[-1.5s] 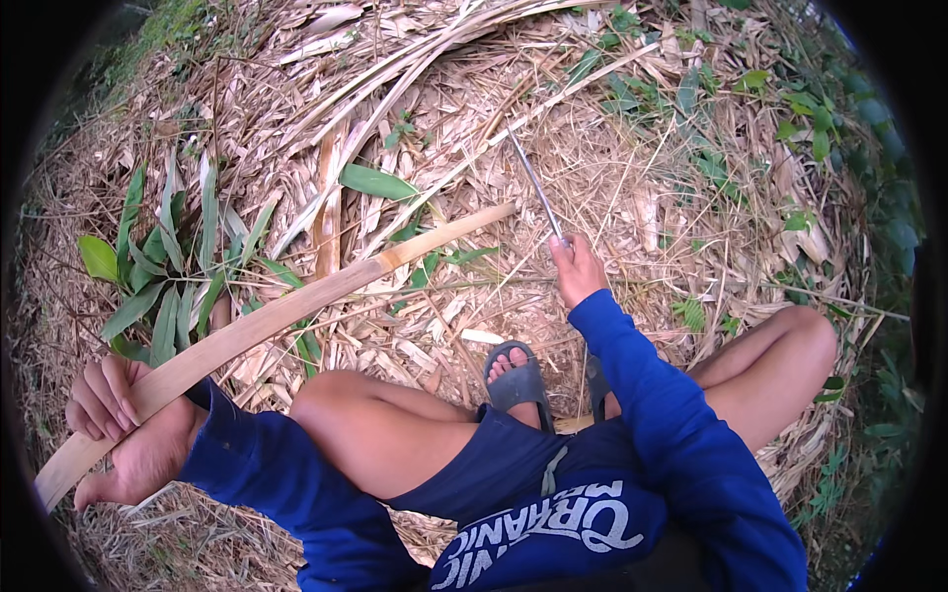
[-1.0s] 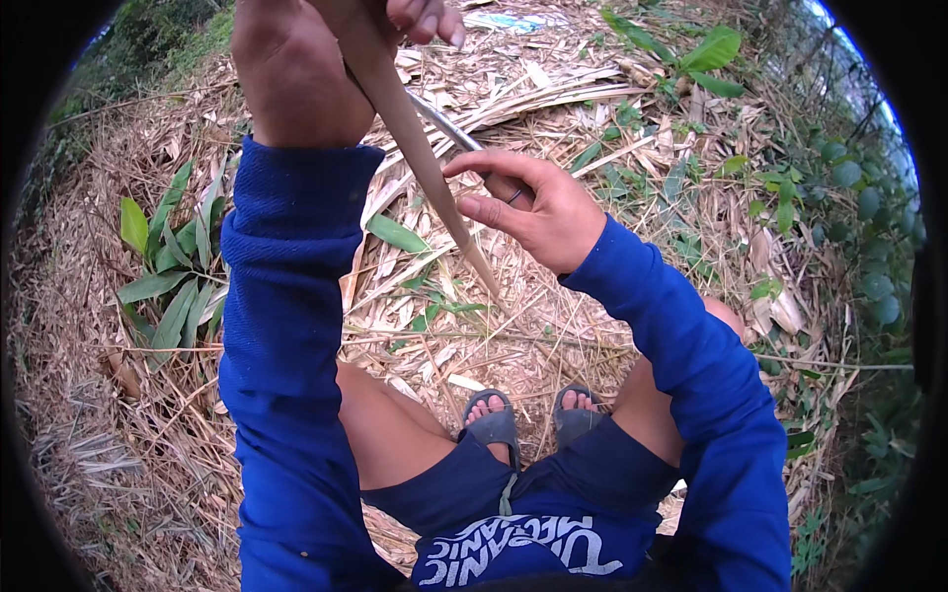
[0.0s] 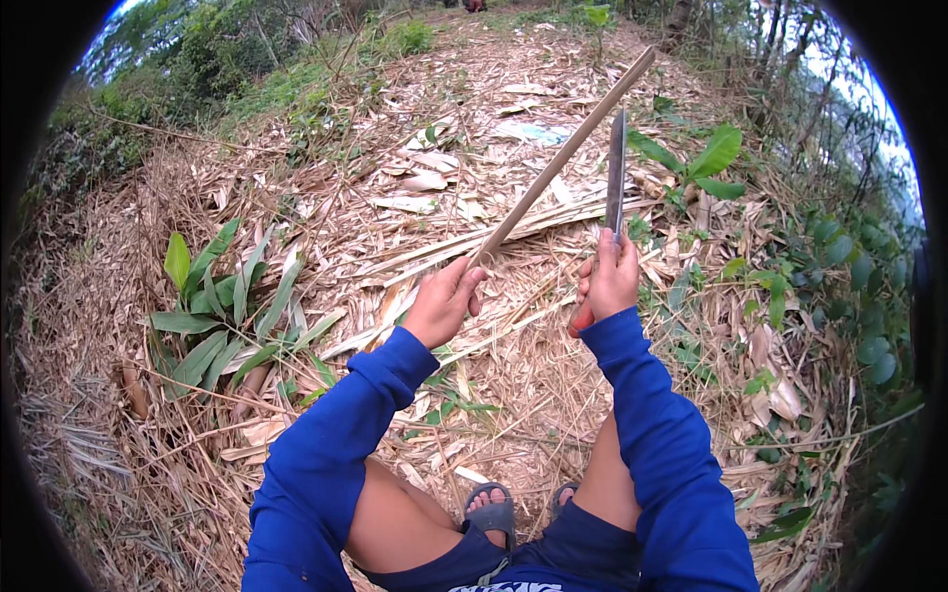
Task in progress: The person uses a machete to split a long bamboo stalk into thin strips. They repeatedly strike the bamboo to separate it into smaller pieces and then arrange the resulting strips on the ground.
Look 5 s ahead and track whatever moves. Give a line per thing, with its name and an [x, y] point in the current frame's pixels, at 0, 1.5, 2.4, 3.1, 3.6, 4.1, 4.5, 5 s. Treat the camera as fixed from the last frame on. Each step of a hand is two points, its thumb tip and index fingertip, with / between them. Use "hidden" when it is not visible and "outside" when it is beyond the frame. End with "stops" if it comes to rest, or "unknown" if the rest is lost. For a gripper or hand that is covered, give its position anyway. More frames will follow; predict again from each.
machete with reddish handle: [615, 192] [653, 196] [489, 297] [505, 289] [578, 246] [677, 195] [497, 295] [485, 322]
long flat bamboo strip: [511, 222] [515, 302] [568, 277] [584, 260] [538, 298] [486, 331] [515, 325] [548, 298]
left hand: [480, 268]/[483, 279] [403, 410]/[395, 417] [525, 334]/[525, 331] [517, 340]/[512, 323] [460, 380]/[461, 359] [358, 453]/[364, 437] [447, 393]/[448, 369] [502, 358]/[501, 345]
right hand: [605, 231]/[605, 234] [683, 257]/[689, 250] [539, 345]/[566, 334] [559, 332]/[596, 313] [619, 286]/[646, 285] [691, 240]/[700, 263] [549, 350]/[575, 338] [534, 365]/[570, 357]

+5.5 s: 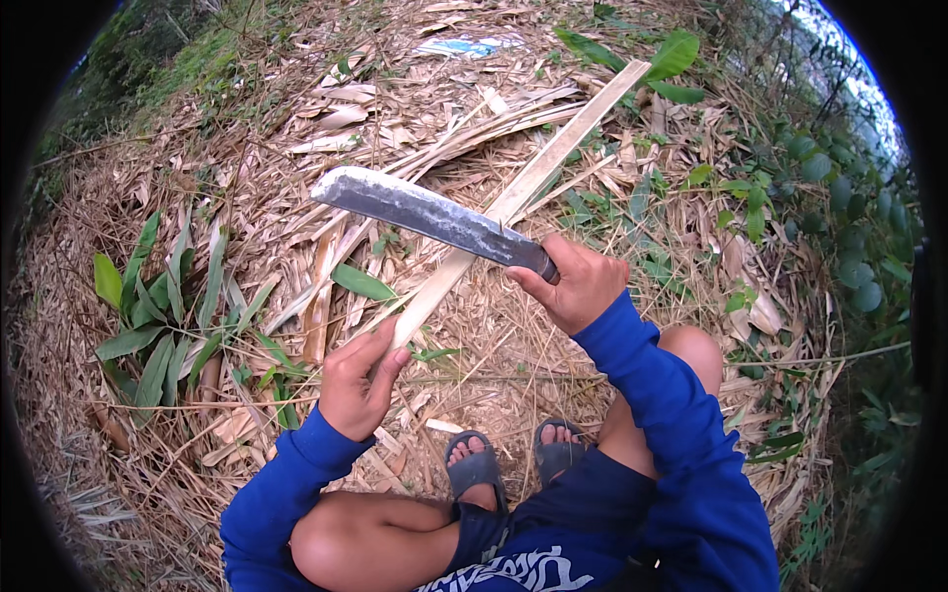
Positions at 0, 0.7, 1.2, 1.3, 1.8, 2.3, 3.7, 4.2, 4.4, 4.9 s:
machete with reddish handle: [452, 225] [594, 123] [414, 234] [416, 231] [419, 231] [419, 241] [403, 253] [459, 231] [448, 249] [616, 144]
long flat bamboo strip: [496, 216] [355, 296] [469, 210] [473, 208] [479, 208] [467, 221] [492, 236] [474, 266] [462, 279] [436, 328]
left hand: [404, 353]/[397, 320] [292, 428]/[282, 408] [437, 277]/[425, 263] [443, 275]/[433, 260] [448, 284]/[430, 266] [419, 318]/[402, 302] [451, 303]/[447, 300] [414, 344]/[412, 323] [399, 359]/[399, 336] [311, 455]/[321, 442]
right hand: [510, 273]/[550, 261] [613, 175]/[626, 204] [467, 281]/[505, 273] [471, 279]/[510, 269] [477, 278]/[518, 264] [477, 279]/[519, 265] [466, 297]/[502, 282] [518, 269]/[552, 257] [509, 280]/[545, 259] [636, 183]/[655, 205]

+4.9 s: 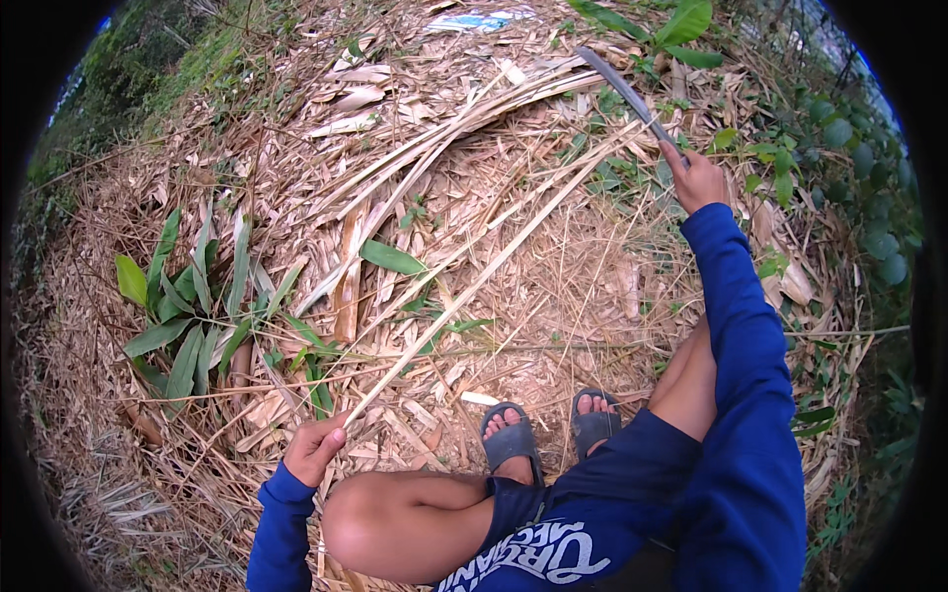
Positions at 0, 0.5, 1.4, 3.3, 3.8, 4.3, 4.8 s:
machete with reddish handle: [637, 105] [550, 114] [489, 212] [466, 209] [539, 143] [501, 155] [461, 157]
long flat bamboo strip: [467, 296] [420, 247] [498, 246] [466, 241] [429, 266] [390, 347] [266, 207]
left hand: [343, 431]/[353, 417] [352, 352]/[386, 364] [421, 335]/[426, 322] [411, 340]/[403, 323] [353, 401]/[350, 379] [344, 387]/[332, 355] [293, 225]/[263, 165]
right hand: [661, 144]/[682, 166] [591, 164]/[601, 205] [547, 252]/[581, 251] [529, 237]/[571, 222] [591, 173]/[620, 180] [550, 225]/[561, 214] [504, 241]/[510, 233]

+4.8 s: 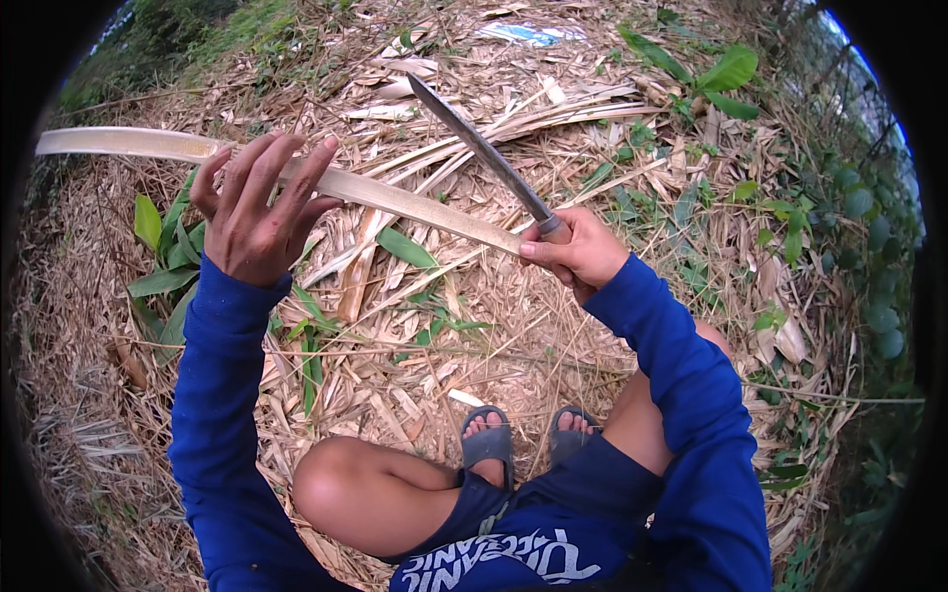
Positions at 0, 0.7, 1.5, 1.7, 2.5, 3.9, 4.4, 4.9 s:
machete with reddish handle: [498, 166] [582, 133] [467, 175] [470, 184] [554, 182] [671, 168] [508, 199] [482, 220]
long flat bamboo strip: [311, 176] [470, 153] [538, 172] [541, 175] [487, 241] [404, 281] [525, 186] [551, 205]
left hand: [335, 198]/[321, 137] [472, 184]/[473, 172] [506, 234]/[503, 224] [500, 237]/[500, 222] [409, 326]/[402, 321] [316, 398]/[312, 402] [461, 262]/[455, 271] [500, 271]/[486, 275]
right hand: [523, 251]/[529, 245] [560, 180]/[551, 202] [520, 233]/[568, 225] [528, 231]/[573, 222] [589, 209]/[621, 209] [679, 193]/[695, 224] [548, 244]/[582, 246] [531, 261]/[573, 251]

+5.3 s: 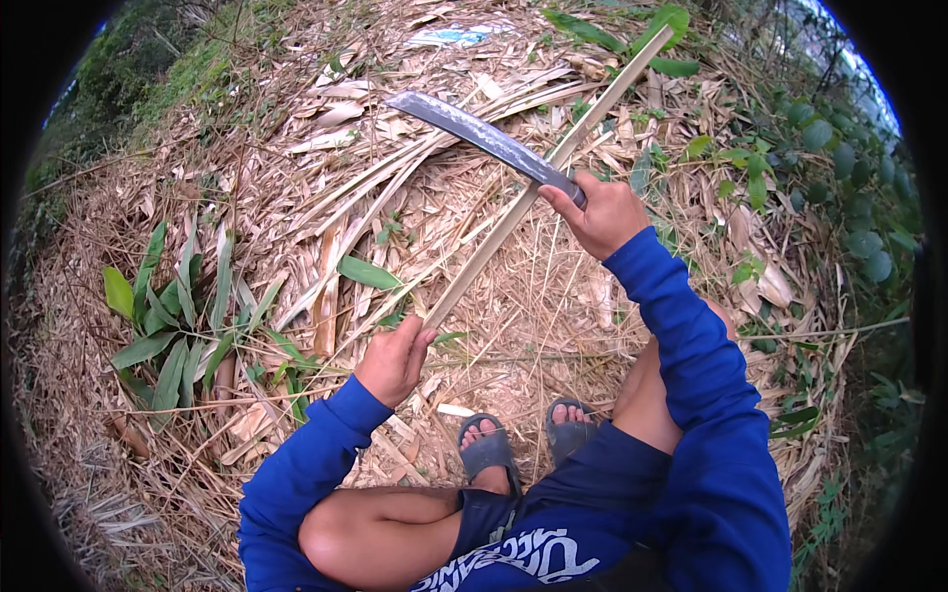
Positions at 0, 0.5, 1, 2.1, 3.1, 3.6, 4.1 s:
machete with reddish handle: [504, 149] [445, 218] [475, 192] [471, 194] [536, 160] [632, 90] [452, 212]
long flat bamboo strip: [511, 219] [476, 250] [475, 236] [481, 263] [454, 282] [380, 286] [462, 241]
left hand: [433, 333]/[420, 340] [417, 339]/[406, 345] [361, 395]/[352, 402] [354, 439]/[349, 435] [320, 465]/[315, 463] [321, 484]/[316, 485] [416, 380]/[405, 369]
right hand: [542, 195]/[575, 201] [505, 252]/[549, 233] [540, 219]/[579, 210] [530, 234]/[569, 227] [580, 190]/[610, 188] [652, 122]/[661, 156] [517, 257]/[552, 236]

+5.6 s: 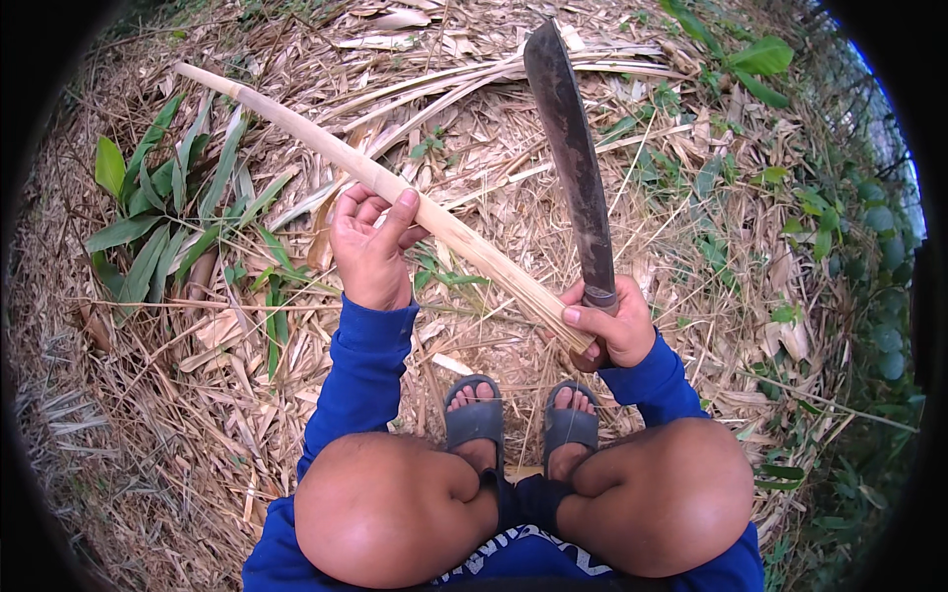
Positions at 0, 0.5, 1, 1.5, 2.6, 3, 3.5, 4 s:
machete with reddish handle: [581, 178] [613, 180] [601, 198] [655, 182] [699, 216] [687, 221] [702, 228] [700, 233]
long flat bamboo strip: [378, 179] [359, 188] [390, 272] [504, 266] [546, 300] [551, 297] [543, 311] [533, 300]
left hand: [404, 192]/[382, 183] [352, 217]/[345, 216] [491, 298]/[473, 282] [532, 260]/[514, 282] [553, 295]/[553, 288] [559, 285]/[552, 290] [557, 315]/[555, 291] [537, 300]/[545, 313]
right hand: [563, 310]/[560, 303] [588, 333]/[587, 306] [608, 302]/[604, 294] [624, 260]/[629, 270] [631, 249]/[639, 253] [631, 257]/[637, 251] [655, 243]/[657, 242] [637, 257]/[636, 259]

